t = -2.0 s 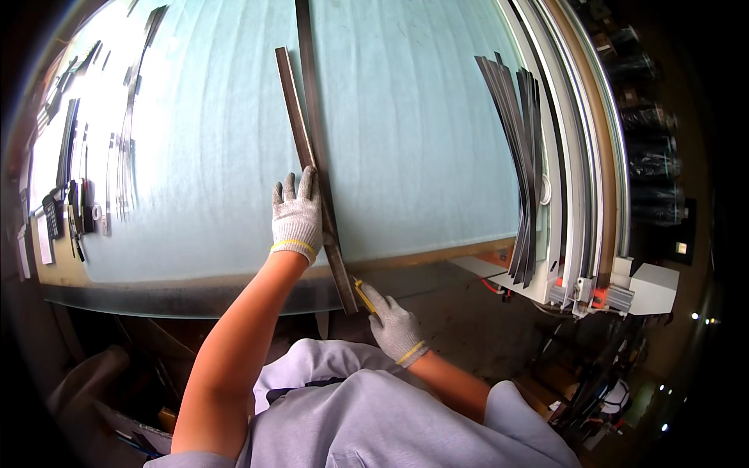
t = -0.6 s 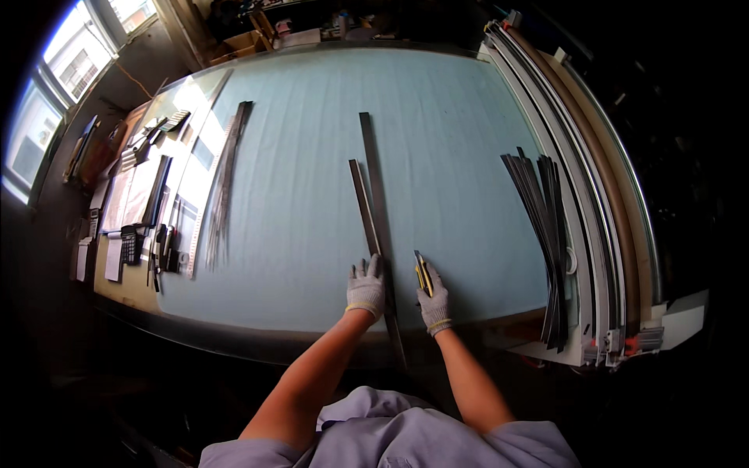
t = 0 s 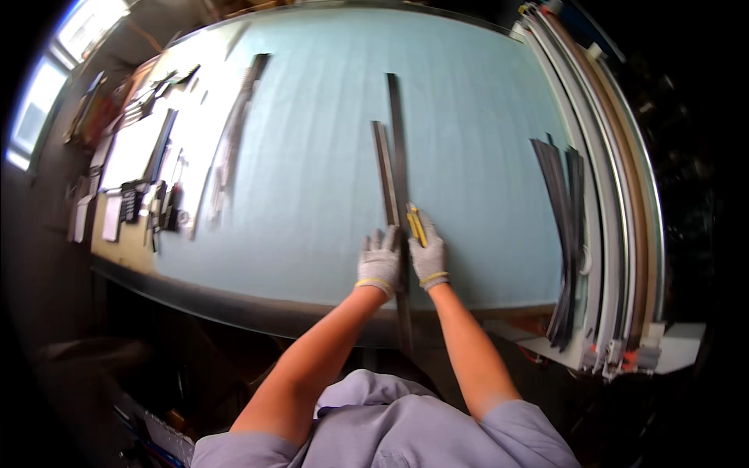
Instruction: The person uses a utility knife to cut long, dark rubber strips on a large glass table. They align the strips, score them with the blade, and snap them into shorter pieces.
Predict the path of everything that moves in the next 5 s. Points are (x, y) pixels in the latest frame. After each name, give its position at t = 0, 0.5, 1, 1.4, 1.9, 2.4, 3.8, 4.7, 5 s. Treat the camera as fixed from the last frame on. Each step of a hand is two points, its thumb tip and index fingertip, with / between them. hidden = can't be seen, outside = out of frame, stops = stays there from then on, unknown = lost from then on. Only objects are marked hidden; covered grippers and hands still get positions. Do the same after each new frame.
yellow utility knife: (417, 226) (435, 218) (437, 220) (436, 227) (433, 231) (433, 229) (439, 228) (424, 222) (421, 231)
left hand: (398, 284)/(397, 234) (409, 258)/(408, 237) (409, 257)/(408, 231) (407, 264)/(407, 233) (402, 265)/(403, 231) (399, 267)/(401, 236) (405, 264)/(406, 234) (398, 270)/(393, 220) (400, 289)/(399, 231)
right hand: (415, 239)/(420, 211) (430, 237)/(439, 210) (432, 241)/(442, 213) (429, 247)/(440, 219) (426, 250)/(438, 221) (427, 248)/(439, 221) (431, 249)/(442, 223) (416, 243)/(426, 217) (421, 248)/(428, 219)

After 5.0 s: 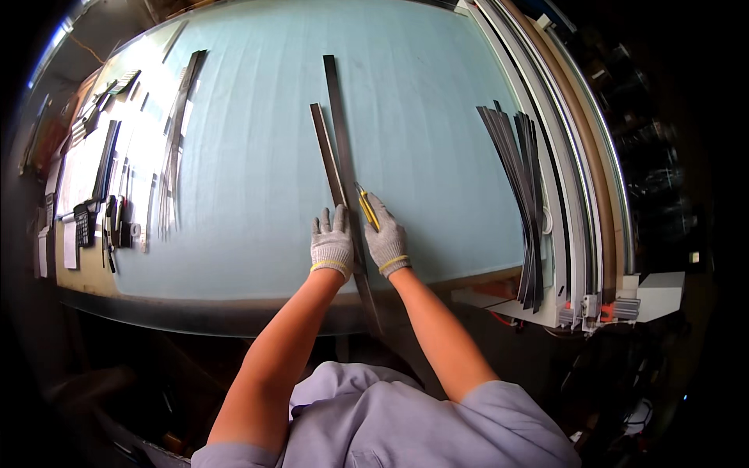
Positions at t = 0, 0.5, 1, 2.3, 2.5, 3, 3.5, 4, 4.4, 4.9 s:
yellow utility knife: (367, 208) (352, 198) (365, 251) (353, 200) (357, 223) (380, 300) (367, 211) (353, 207) (366, 256) (398, 277)
left hand: (356, 270)/(345, 212) (352, 262)/(347, 213) (346, 258)/(344, 215) unknown
right hand: (370, 226)/(373, 195) (357, 213)/(355, 184) (368, 267)/(366, 236) (357, 214)/(354, 186) (360, 237)/(356, 205) (384, 319)/(381, 289) (370, 227)/(370, 196) (357, 223)/(354, 193) (369, 271)/(366, 241) (401, 294)/(400, 261)

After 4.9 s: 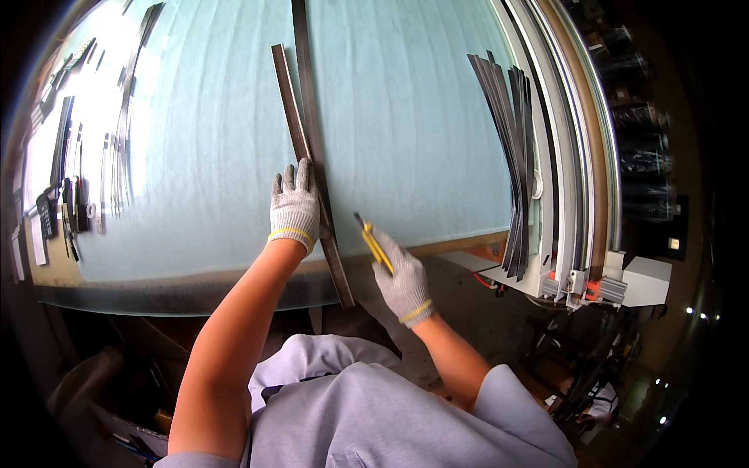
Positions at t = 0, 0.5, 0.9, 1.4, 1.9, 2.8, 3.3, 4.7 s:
yellow utility knife: (374, 245) (319, 142) (326, 186) (355, 274) (329, 152) (337, 225) (394, 236) (420, 230)
left hand: (321, 232)/(307, 168) (323, 233)/(313, 168) (312, 209)/(310, 169) (319, 232)/(307, 168) (322, 232)/(312, 165) (318, 224)/(308, 170) unknown
right hand: (377, 263)/(377, 227) (322, 157)/(321, 125) (329, 202)/(326, 166) (364, 294)/(358, 262) (332, 169)/(334, 135) (342, 241)/(338, 208) (388, 252)/(405, 228) (341, 290)/(354, 250)

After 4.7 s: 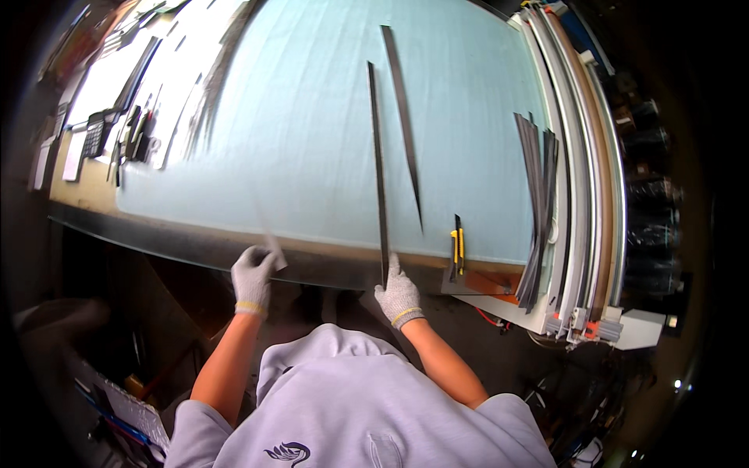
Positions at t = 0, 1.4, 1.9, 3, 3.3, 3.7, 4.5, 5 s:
yellow utility knife: (458, 246) (432, 202) (410, 193) (425, 219) (421, 213) (419, 221) (426, 225) (425, 222)
metal straightedge: (380, 175) (368, 165) stops
dark rubber strip with tapered end: (405, 123) (405, 123) (392, 110) (236, 61) (236, 61) hidden hidden hidden
bundle of tapered dark strips: (218, 73) (218, 73) (218, 73) (218, 73) (218, 73) (218, 73) (220, 88) (225, 99)
left hand: (273, 253)/(272, 252) (389, 162)/(388, 168) (381, 154)/(386, 165) (265, 135)/(259, 117) (362, 246)/(370, 215) (307, 199)/(288, 173) (210, 150)/(198, 133) (196, 191)/(178, 170)
right hand: (378, 287)/(398, 253) (432, 221)/(440, 199) (407, 213)/(414, 189) (416, 236)/(435, 221) (409, 230)/(428, 216) (412, 236)/(429, 220) (424, 243)/(441, 226) (419, 239)/(437, 223)

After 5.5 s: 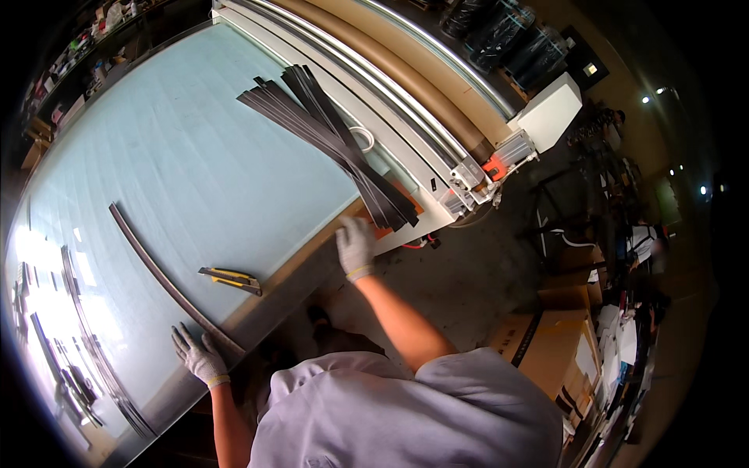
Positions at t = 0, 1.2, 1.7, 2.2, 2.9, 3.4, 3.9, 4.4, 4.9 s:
long dark rubber strip: hidden hidden hidden (258, 171) (277, 180) (185, 216) (121, 224) (66, 257) (55, 236)
left hand: (202, 337)/(178, 324) (196, 341)/(176, 335) (198, 343)/(177, 336) (200, 340)/(179, 335) (254, 283)/(254, 284) (159, 186)/(179, 169) (68, 190)/(105, 162) (40, 249)/(44, 235) (20, 214)/(39, 221)
right hand: (337, 232)/(342, 219) (384, 212)/(395, 198) (384, 200)/(390, 189) (338, 205)/(342, 192) (311, 227)/(319, 208) (323, 303)/(328, 282) (275, 271)/(271, 251) (330, 251)/(331, 232) (321, 223)/(320, 202)

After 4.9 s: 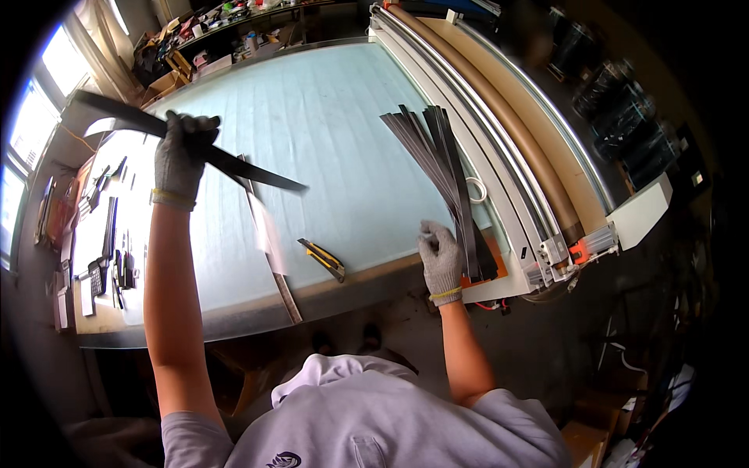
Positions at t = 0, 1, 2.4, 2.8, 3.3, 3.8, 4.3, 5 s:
long dark rubber strip: (197, 147) (322, 147) (324, 288) (319, 277) (330, 272) stops
left hand: (169, 114)/(187, 129) (315, 96)/(334, 136) (254, 257)/(246, 246) (389, 275)/(389, 272) (378, 276)/(379, 273) (387, 280)/(385, 269) (389, 289)/(386, 279) (388, 285)/(383, 271)
right hand: (417, 242)/(423, 224) (359, 264)/(365, 248) (418, 272)/(421, 266) (411, 261)/(410, 233) (426, 261)/(442, 243) (405, 262)/(450, 231) (420, 267)/(447, 240) (416, 266)/(454, 237)

